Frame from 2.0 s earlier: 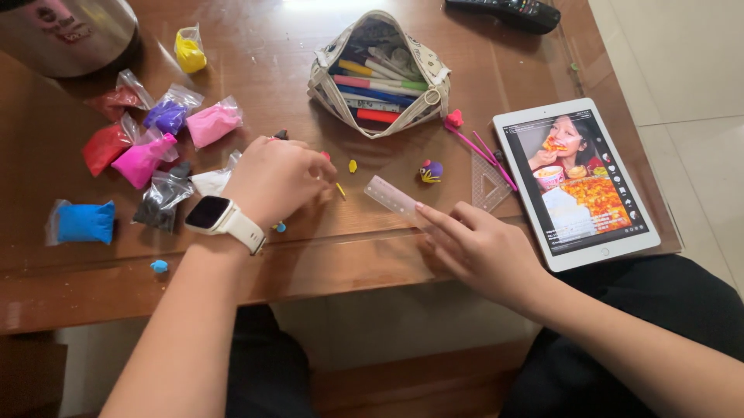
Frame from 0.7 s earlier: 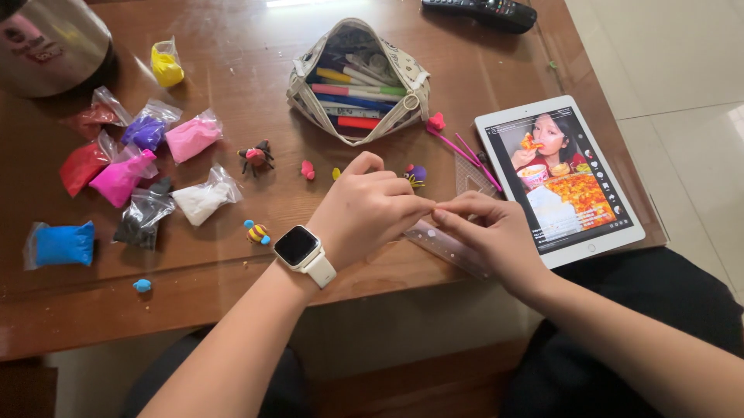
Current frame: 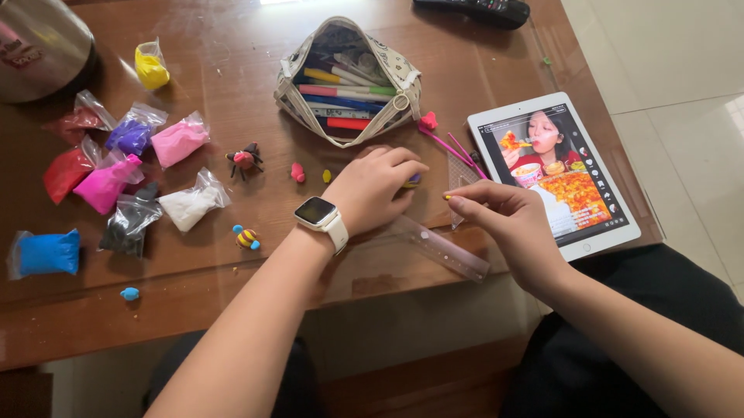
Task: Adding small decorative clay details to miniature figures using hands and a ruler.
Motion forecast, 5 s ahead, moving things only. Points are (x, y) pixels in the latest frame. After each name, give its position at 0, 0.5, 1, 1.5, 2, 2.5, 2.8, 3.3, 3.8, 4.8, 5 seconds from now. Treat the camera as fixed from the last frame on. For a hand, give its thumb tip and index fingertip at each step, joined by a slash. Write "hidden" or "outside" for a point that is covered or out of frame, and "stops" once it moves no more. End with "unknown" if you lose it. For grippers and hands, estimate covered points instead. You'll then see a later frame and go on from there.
purple clay figure with yellow strands: (412, 180) (447, 183) (446, 203) (445, 204) (448, 205) (449, 208) (446, 206) (439, 195) (425, 175) (423, 167) (419, 167)
thin yellow clay strip: (448, 197) (474, 175) (461, 205) hidden hidden hidden hidden hidden hidden hidden hidden
left hand: (409, 195)/(418, 173) (455, 204)/(455, 163) (462, 235)/(459, 183) (462, 216)/(459, 182) (457, 218)/(466, 186) (459, 222)/(467, 196) (456, 220)/(465, 194) (454, 216)/(456, 180) (415, 184)/(426, 160) (375, 167)/(380, 167) (363, 157)/(368, 159)
right hand: (450, 203)/(445, 198) (473, 181)/(474, 167) (463, 212)/(464, 197) (465, 213)/(459, 200) (462, 214)/(466, 200) (464, 209)/(466, 203) (464, 205)/(466, 193) (463, 199)/(462, 184) (437, 197)/(436, 170) (425, 183)/(424, 156) (416, 181)/(426, 158)

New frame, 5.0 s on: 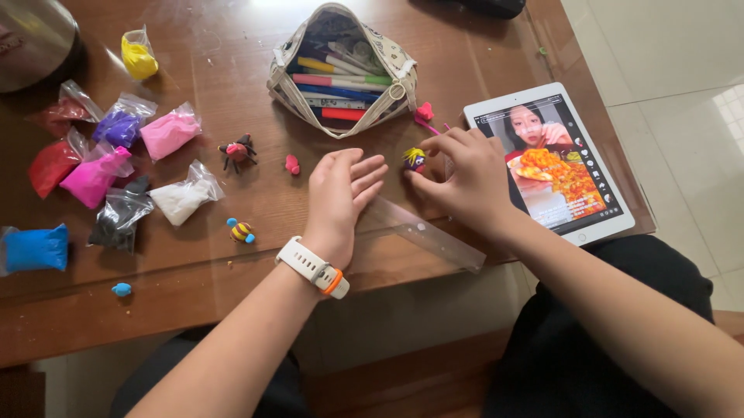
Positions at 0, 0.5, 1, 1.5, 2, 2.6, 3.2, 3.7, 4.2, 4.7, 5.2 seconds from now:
purple clay figure with yellow strands: (414, 159) (415, 166) (416, 171) (416, 175) stops
small yellow clay lump: (323, 168) (323, 168) (323, 168) (323, 168) (323, 168) (323, 168) (323, 168) (323, 168) (322, 169) (321, 170) (359, 192)
left hand: (358, 149)/(363, 151) (354, 145)/(360, 145) (401, 182)/(411, 164) (399, 182)/(408, 165) (404, 185)/(418, 169) (409, 177)/(417, 166) (397, 182)/(410, 167) (413, 176)/(414, 169) (367, 143)/(367, 140) (319, 181)/(314, 174) (384, 217)/(393, 212)
right hand: (411, 173)/(421, 150) (410, 179)/(421, 155) (413, 184)/(421, 163) (409, 195)/(420, 162) (425, 215)/(425, 154) (427, 214)/(426, 153) (429, 208)/(424, 157) (452, 177)/(428, 157) (460, 170)/(431, 154) (447, 179)/(419, 172) (399, 213)/(392, 206)

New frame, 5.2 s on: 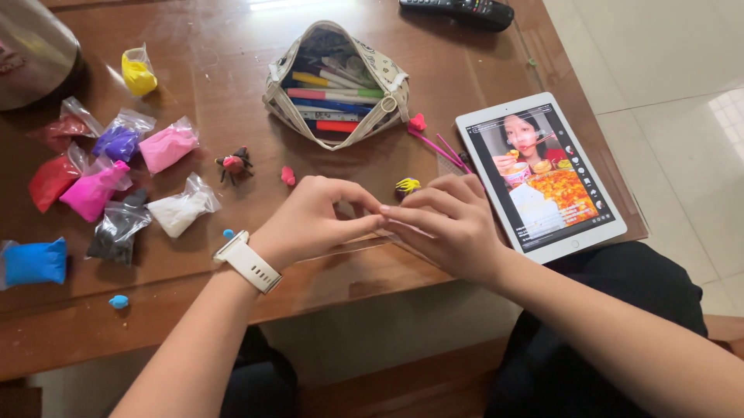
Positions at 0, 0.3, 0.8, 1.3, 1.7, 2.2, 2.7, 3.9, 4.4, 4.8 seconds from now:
translucent pink ruler: (407, 236) (407, 236) (407, 236) (407, 236) (407, 236) (407, 236) (407, 236) (401, 235) (395, 249) (391, 269)
small yellow clay lump: (352, 200) (382, 217) (374, 201) (373, 198) (373, 196) (302, 168) (301, 169) hidden hidden hidden
left hand: (376, 225)/(385, 220) (386, 231)/(394, 228) (372, 206)/(378, 203) (391, 209)/(403, 207) (377, 206)/(383, 199) (312, 169)/(308, 153) (313, 161)/(307, 159) (332, 142)/(303, 117) (335, 154)/(306, 119) (349, 175)/(335, 149)
right hand: (390, 221)/(383, 213) (394, 216)/(391, 221) (399, 205)/(397, 206) (403, 205)/(395, 204) (405, 198)/(406, 196) (396, 206)/(400, 210) (402, 199)/(403, 200) (360, 300)/(346, 244) (366, 312)/(340, 259) (386, 300)/(347, 285)

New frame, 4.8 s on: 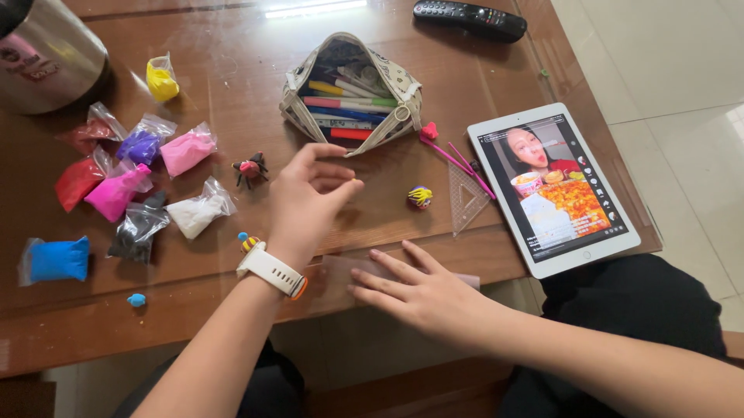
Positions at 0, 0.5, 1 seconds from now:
translucent pink ruler: (401, 276) (394, 290) (406, 260)
left hand: (361, 183)/(348, 157) (356, 223)/(368, 204) (344, 230)/(364, 202)
right hand: (395, 307)/(357, 291) (407, 297)/(373, 285) (417, 276)/(388, 254)

